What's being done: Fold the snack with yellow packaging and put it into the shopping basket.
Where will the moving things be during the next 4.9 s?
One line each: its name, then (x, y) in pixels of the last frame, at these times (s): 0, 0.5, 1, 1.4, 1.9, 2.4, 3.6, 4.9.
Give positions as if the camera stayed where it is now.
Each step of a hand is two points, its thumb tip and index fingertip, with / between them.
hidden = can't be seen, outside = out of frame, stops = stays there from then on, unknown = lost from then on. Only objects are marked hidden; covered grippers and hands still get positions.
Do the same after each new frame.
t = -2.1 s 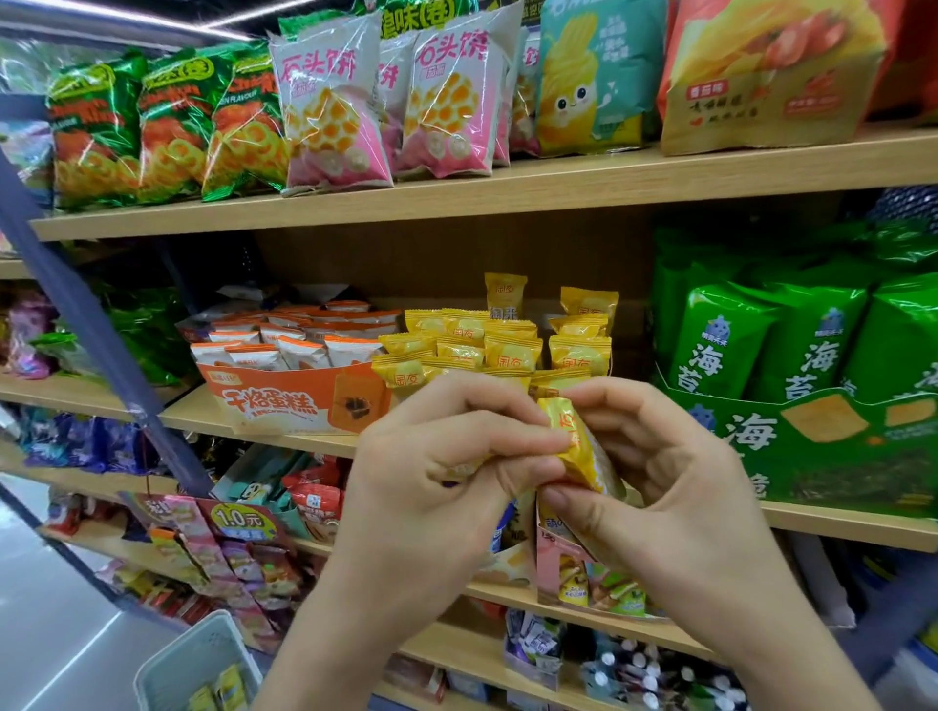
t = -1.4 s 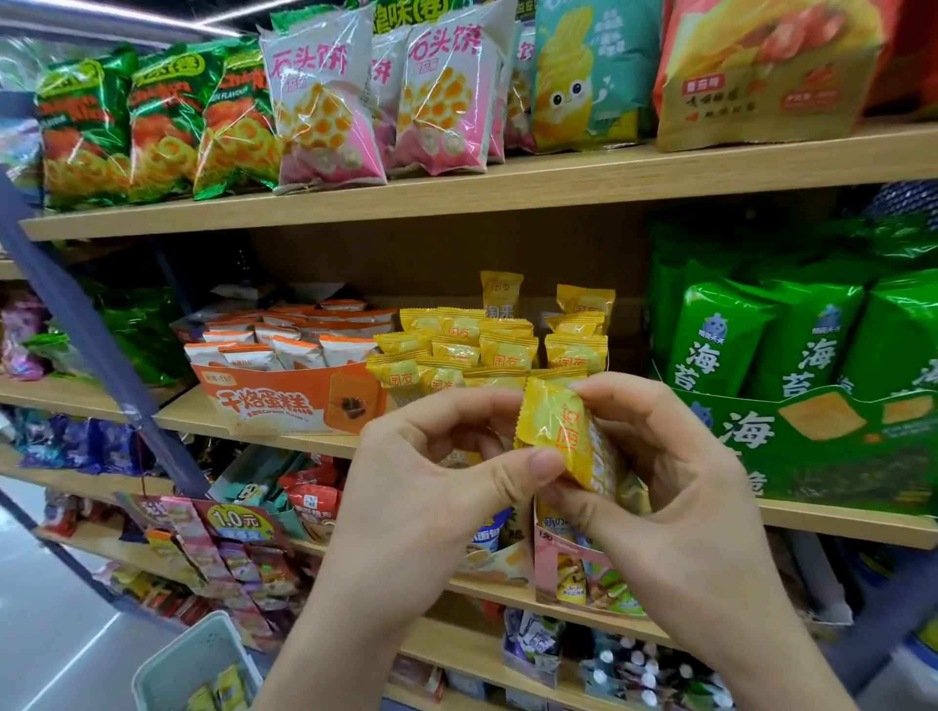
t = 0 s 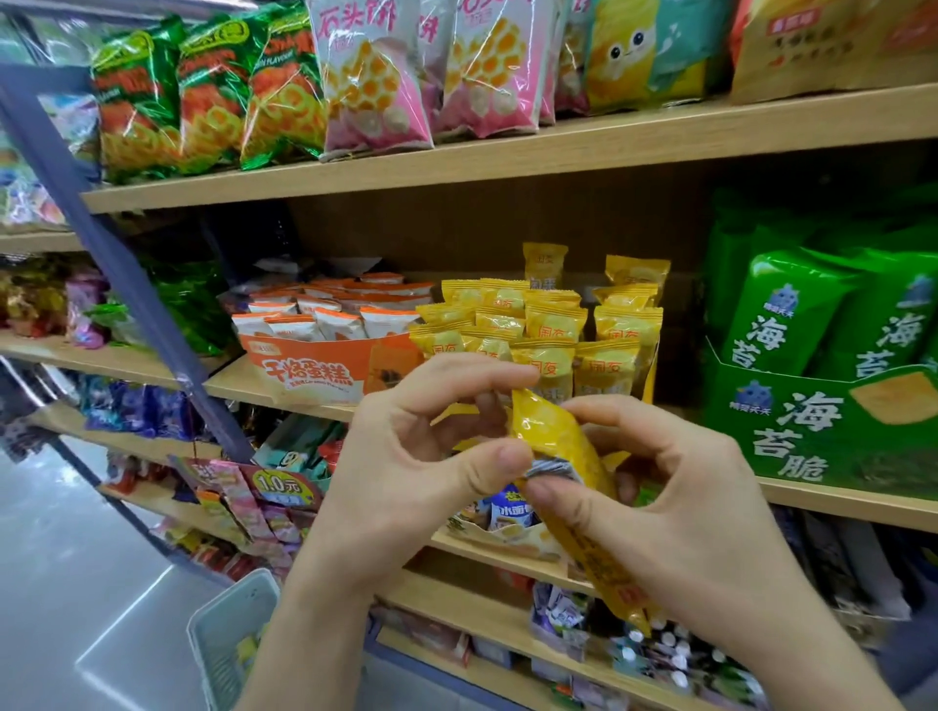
yellow wafer snack pack: (577, 491) (572, 484) (581, 550) (539, 486) (546, 472) (534, 396) (657, 56) hidden
left hand: (522, 424)/(538, 371) (499, 392)/(526, 365) (540, 408)/(548, 401) (432, 350)/(447, 354) (484, 382)/(454, 371) (450, 346)/(424, 340) (534, 259)/(553, 256) (474, 164)/(488, 149)
right hand: (512, 496)/(532, 418) (524, 490)/(529, 408) (553, 455)/(499, 428) (551, 540)/(530, 449) (580, 461)/(562, 426) (650, 395)/(634, 367) (614, 107)/outside (577, 260)/(579, 260)

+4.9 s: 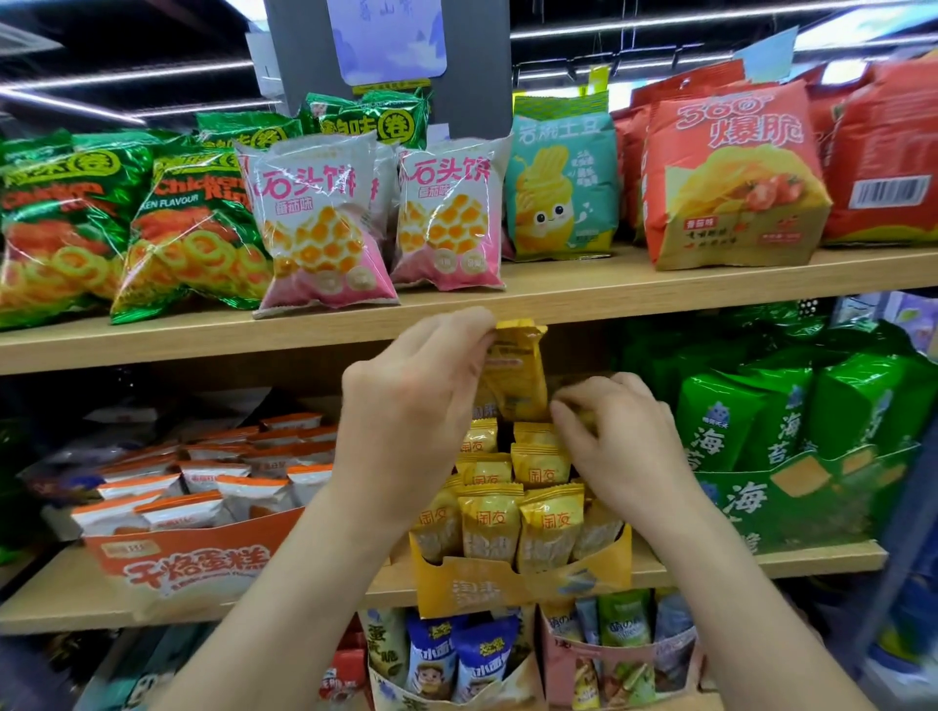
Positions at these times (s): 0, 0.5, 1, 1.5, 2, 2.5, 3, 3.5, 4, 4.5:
yellow wafer snack pack: (511, 369) (500, 392) (531, 565) outside outside outside outside outside outside outside
left hand: (480, 333)/(487, 316) (346, 358)/(354, 345) (429, 542)/(422, 496) (391, 649)/(384, 578) (355, 670)/(343, 673) outside/(380, 692) (365, 694)/(376, 675) (294, 680)/(308, 638) (322, 682)/(325, 641) (298, 622)/(293, 595)
right hand: (552, 398)/(544, 394) (574, 442)/(571, 366) (588, 667)/(607, 562) outside/(435, 609) outside/(407, 683) outside/(430, 681) outside/(411, 689) outside/(366, 689) outside/(384, 657) outside/(353, 644)

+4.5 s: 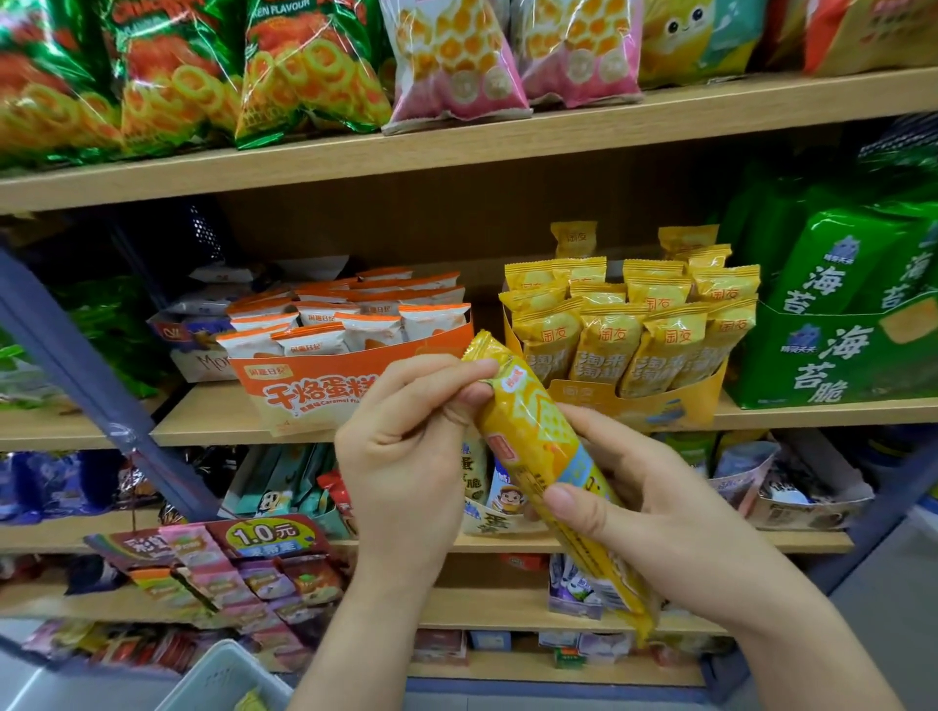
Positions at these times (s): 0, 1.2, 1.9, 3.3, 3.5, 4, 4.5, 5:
yellow wafer snack pack: (560, 472) (538, 436) (568, 409) (537, 462) (538, 477) (560, 487) (577, 516) (529, 445)
left hand: (480, 379)/(482, 351) (484, 395)/(475, 344) (428, 437)/(412, 347) (496, 411)/(504, 400) (493, 380)/(497, 351) (514, 416)/(518, 370) (509, 412)/(523, 384) (431, 410)/(425, 379)
right hand: (542, 494)/(515, 408) (530, 479)/(537, 375) (580, 460)/(616, 371) (506, 503)/(504, 400) (512, 494)/(509, 412) (512, 470)/(522, 416) (541, 466)/(524, 403) (574, 517)/(545, 404)

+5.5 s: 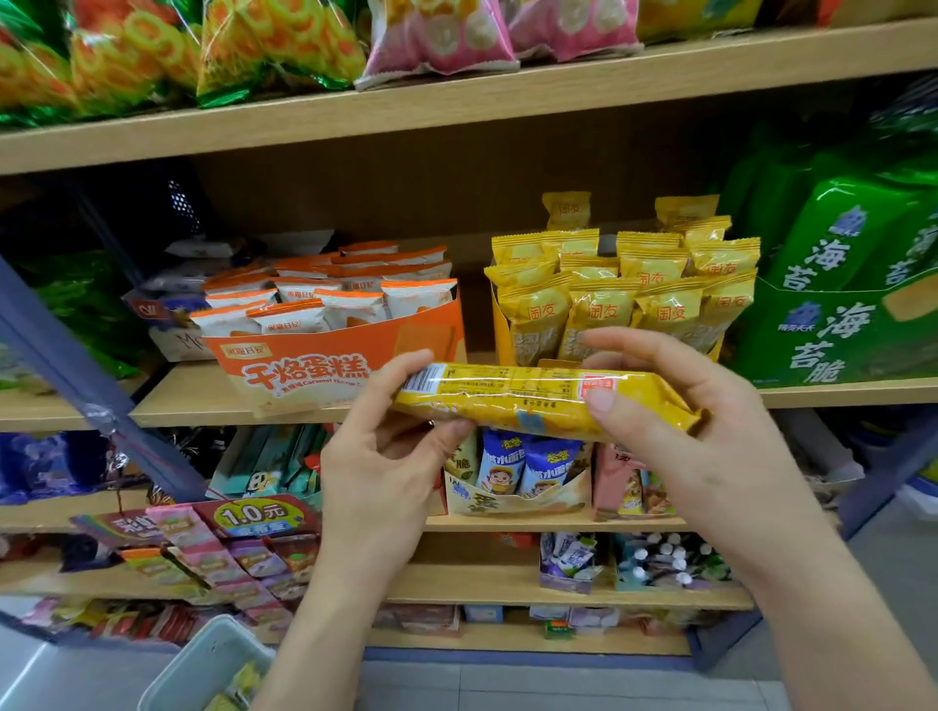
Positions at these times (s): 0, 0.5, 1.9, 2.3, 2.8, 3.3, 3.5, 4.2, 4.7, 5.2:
yellow wafer snack pack: (542, 400) (540, 378) (834, 247) outside (674, 223) hidden hidden hidden hidden hidden
yellow wafer snack pack: (566, 211) (566, 211) (566, 211) (566, 211) (566, 211) (574, 241) (567, 254) (708, 165) (691, 239) (728, 269)
left hand: (468, 427)/(442, 353) (475, 426)/(451, 373) (696, 198)/(687, 205) (658, 262)/(649, 223) (677, 317)/(649, 281) (669, 338)/(645, 301) (667, 342)/(645, 303) (646, 237)/(633, 215) (580, 271)/(573, 233) (635, 304)/(643, 249)
right hand: (594, 399)/(584, 334) (629, 343)/(645, 270) (784, 289)/(907, 97) outside (676, 213)/(681, 183) (602, 217)/(599, 151) (585, 231)/(581, 181) (847, 128)/(852, 107) (825, 223)/(824, 198) (885, 216)/(854, 193)

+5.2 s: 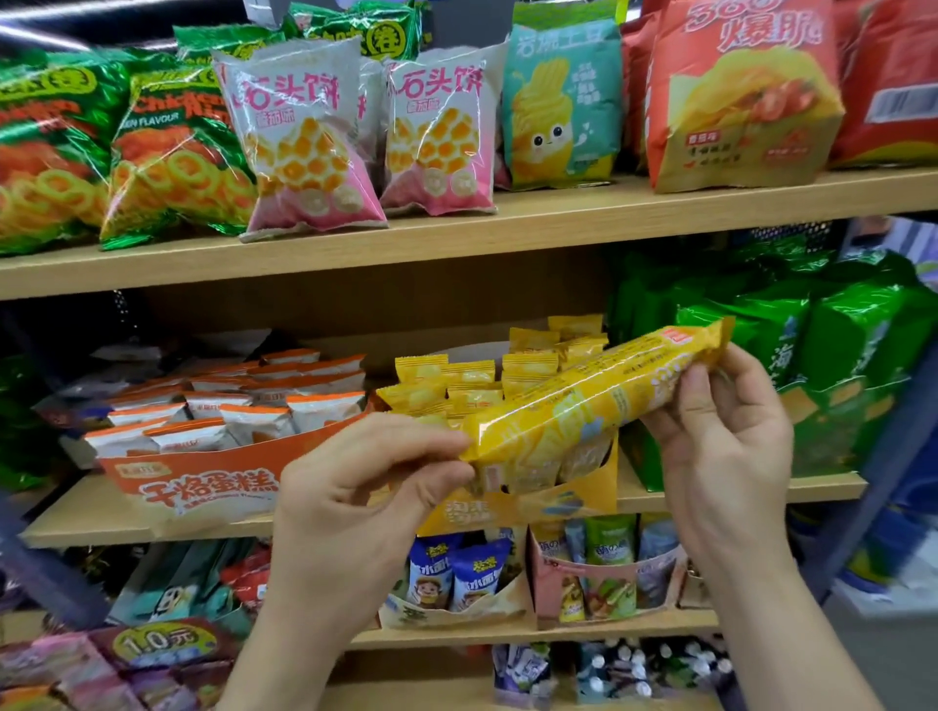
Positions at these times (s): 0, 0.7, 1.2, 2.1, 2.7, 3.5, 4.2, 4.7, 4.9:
yellow wafer snack pack: (594, 396) (557, 468) (571, 483) (635, 612) (550, 599) (554, 458) (543, 490) (516, 502) (527, 498)
left hand: (459, 462)/(466, 407) (523, 432)/(522, 399) (524, 478)/(522, 408) (538, 404)/(553, 415) (544, 444)/(525, 354) (570, 515)/(534, 417) (537, 512)/(507, 433) (519, 523)/(502, 424) (498, 505)/(482, 419)
right hand: (696, 365)/(683, 335) (568, 510)/(566, 379) (548, 550)/(542, 407) (606, 491)/(544, 531) (506, 510)/(505, 439) (618, 388)/(575, 387) (553, 499)/(553, 435) (504, 570)/(501, 455) (533, 565)/(526, 464)

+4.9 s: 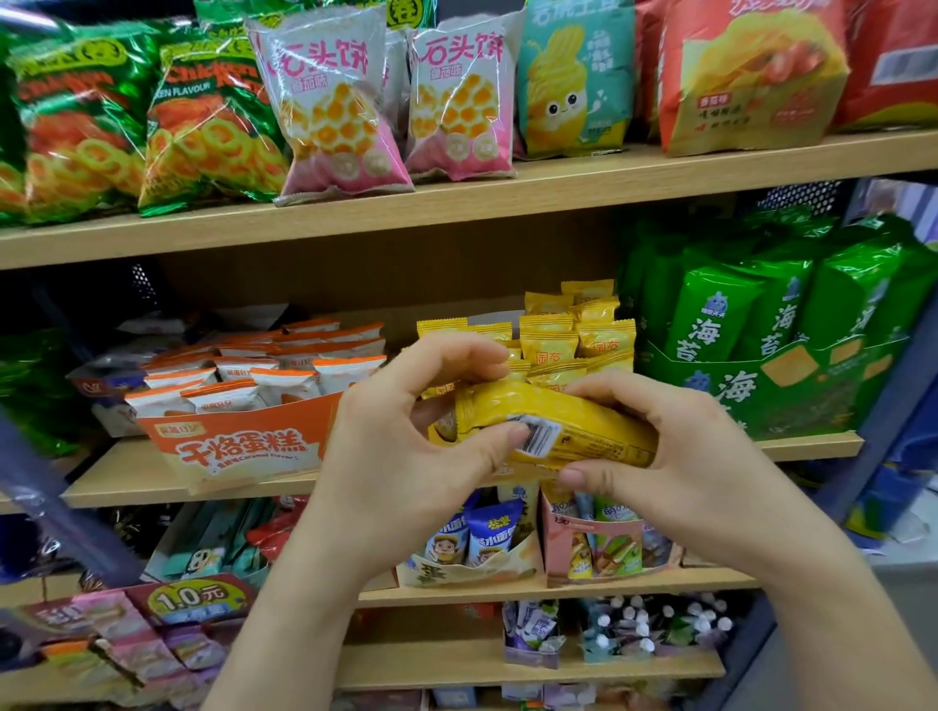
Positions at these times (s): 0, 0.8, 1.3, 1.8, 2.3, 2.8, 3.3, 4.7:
yellow wafer snack pack: (554, 427) (575, 443) (569, 440) (561, 511) (551, 503) (649, 191) (495, 315) (490, 293)
left hand: (530, 430)/(514, 355) (509, 403)/(504, 363) (529, 396)/(532, 367) (514, 405)/(523, 383) (513, 374)/(531, 358) (502, 352)/(509, 333) (510, 424)/(510, 381) (525, 384)/(504, 332)
right hand: (560, 484)/(550, 401) (547, 472)/(550, 411) (530, 434)/(526, 366) (550, 427)/(545, 373) (572, 391)/(557, 358) (757, 96)/(819, 62) (508, 278)/(501, 268) (530, 343)/(549, 285)

